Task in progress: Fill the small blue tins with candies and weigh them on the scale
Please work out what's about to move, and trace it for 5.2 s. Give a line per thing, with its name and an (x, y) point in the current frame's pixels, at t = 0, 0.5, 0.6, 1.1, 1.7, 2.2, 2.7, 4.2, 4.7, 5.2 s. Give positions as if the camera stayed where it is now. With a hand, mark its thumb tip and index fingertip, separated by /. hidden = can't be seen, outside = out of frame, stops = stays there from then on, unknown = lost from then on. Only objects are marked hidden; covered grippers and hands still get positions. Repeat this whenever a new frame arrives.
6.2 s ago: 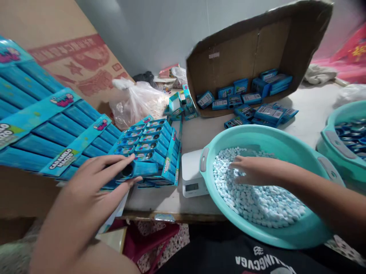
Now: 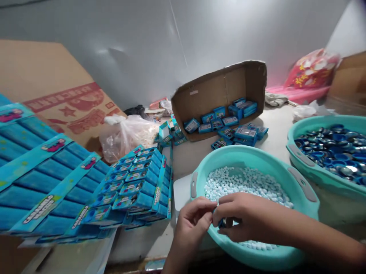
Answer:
handful of blue and silver caps: (228, 222) (232, 206) (230, 207) (229, 201) (228, 190) (239, 179) (244, 181) (233, 191) (239, 189) (237, 187)
small round blue cap: hidden (146, 155) (145, 145) hidden hidden hidden hidden hidden hidden hidden
left hand: (212, 212)/(217, 207) (151, 154)/(145, 154) (149, 144)/(141, 144) (158, 152)/(157, 151) (166, 145)/(161, 140) (237, 187)/(235, 177) unknown
right hand: (228, 231)/(219, 231) (222, 213)/(217, 211) (222, 213)/(217, 211) (223, 204)/(218, 203) (223, 195)/(219, 194) (232, 181)/(224, 174) (233, 181)/(226, 177) (234, 193)/(219, 171) (232, 185)/(222, 167) (232, 184)/(223, 168)

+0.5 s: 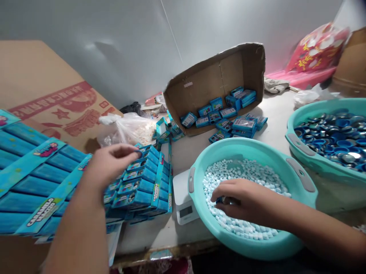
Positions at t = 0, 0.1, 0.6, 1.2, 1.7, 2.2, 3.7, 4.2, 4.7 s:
handful of blue and silver caps: (227, 201) (225, 201) (224, 195) (224, 185) (234, 174) (239, 175) (229, 185) (235, 183) (234, 181)
small round blue cap: (139, 154) (138, 144) hidden hidden hidden hidden hidden hidden hidden
left hand: (144, 153)/(138, 153) (142, 142)/(135, 143) (154, 150)/(153, 149) (158, 143)/(154, 138) (231, 182)/(230, 172) unknown
right hand: (217, 209)/(212, 206) (217, 208)/(212, 206) (218, 199)/(213, 198) (218, 190)/(215, 189) (227, 176)/(219, 169) (227, 176)/(221, 172) (230, 187)/(215, 166) (228, 180)/(218, 162) (228, 179)/(219, 163)

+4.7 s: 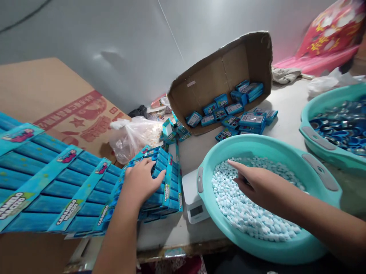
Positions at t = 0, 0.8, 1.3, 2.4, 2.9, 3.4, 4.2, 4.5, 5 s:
handful of blue and silver caps: (244, 180) (245, 189) hidden (247, 187) (256, 195) (251, 184) (252, 175) (253, 174) (249, 178)
small round blue cap: hidden hidden hidden hidden hidden hidden (140, 195) (142, 196) (149, 196)
left hand: (162, 170)/(156, 166) (240, 194)/(235, 180) (242, 201)/(248, 201) (157, 179)/(155, 175) (198, 192)/(198, 188) (253, 203)/(258, 199) (143, 185)/(145, 182) (144, 186)/(148, 186) (153, 186)/(151, 186)
right hand: (238, 178)/(227, 161) (239, 194)/(222, 170) (234, 200)/(217, 174) (230, 191)/(224, 180) (234, 168)/(230, 170) (235, 164)/(232, 164) (240, 158)/(241, 159) (241, 155)/(241, 159) (237, 159)/(236, 164)

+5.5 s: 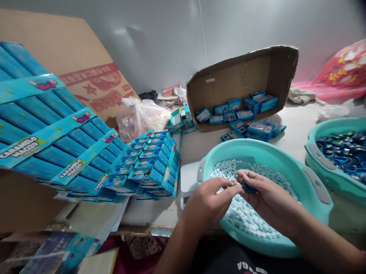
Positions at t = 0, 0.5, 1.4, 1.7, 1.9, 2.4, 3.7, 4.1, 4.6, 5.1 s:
blue cardboard display tray: hidden hidden hidden hidden hidden hidden hidden (116, 110) (140, 145) (150, 142)
left hand: (233, 197)/(244, 192) (149, 170)/(148, 171) (150, 173)/(141, 163) (184, 193)/(181, 189) (195, 190)/(194, 185) (217, 202)/(221, 200) unknown
right hand: (240, 174)/(238, 174) (241, 174)/(241, 180) (279, 174)/(268, 168) outside (323, 146)/(324, 144) (255, 135)/(256, 124) (275, 145)/(268, 151) (268, 147)/(262, 154) (267, 147)/(261, 156) (247, 175)/(239, 158)

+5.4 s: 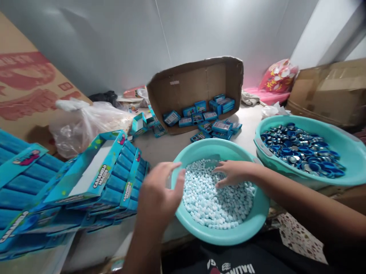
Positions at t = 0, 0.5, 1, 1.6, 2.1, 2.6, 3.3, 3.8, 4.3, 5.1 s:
small blue candy tin: hidden (220, 129) (200, 146) (188, 157) (193, 163) (193, 160) (200, 169) (201, 170) (199, 170) (192, 164)
handful of pale blue candies: hidden hidden hidden hidden hidden hidden (216, 151) (211, 152) (204, 159) hidden
left hand: (180, 172)/(179, 165) (206, 199)/(207, 192) (190, 160)/(179, 147) (193, 162)/(182, 155) (193, 168)/(188, 160) (193, 166)/(186, 159) (199, 175)/(197, 165) (201, 178)/(200, 166) (201, 176)/(200, 164) (197, 171)/(194, 164)
right hand: (216, 188)/(212, 175) (208, 132)/(206, 128) (201, 152)/(196, 131) (192, 177)/(192, 173) (188, 196)/(199, 202) (194, 179)/(190, 197) (214, 136)/(210, 140) (211, 137)/(211, 143) (207, 140)/(202, 149) (195, 158)/(193, 155)

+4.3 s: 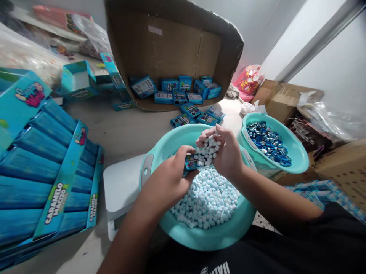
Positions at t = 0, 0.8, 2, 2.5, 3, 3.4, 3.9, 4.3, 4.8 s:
small blue candy tin: (193, 162) (190, 155) hidden hidden (179, 149) (180, 145) (185, 155) (182, 149) (191, 160)
handful of pale blue candies: (209, 149) hidden hidden hidden hidden hidden hidden (199, 184) (216, 137)
right hand: (217, 125)/(208, 136) (200, 148)/(193, 142) unknown

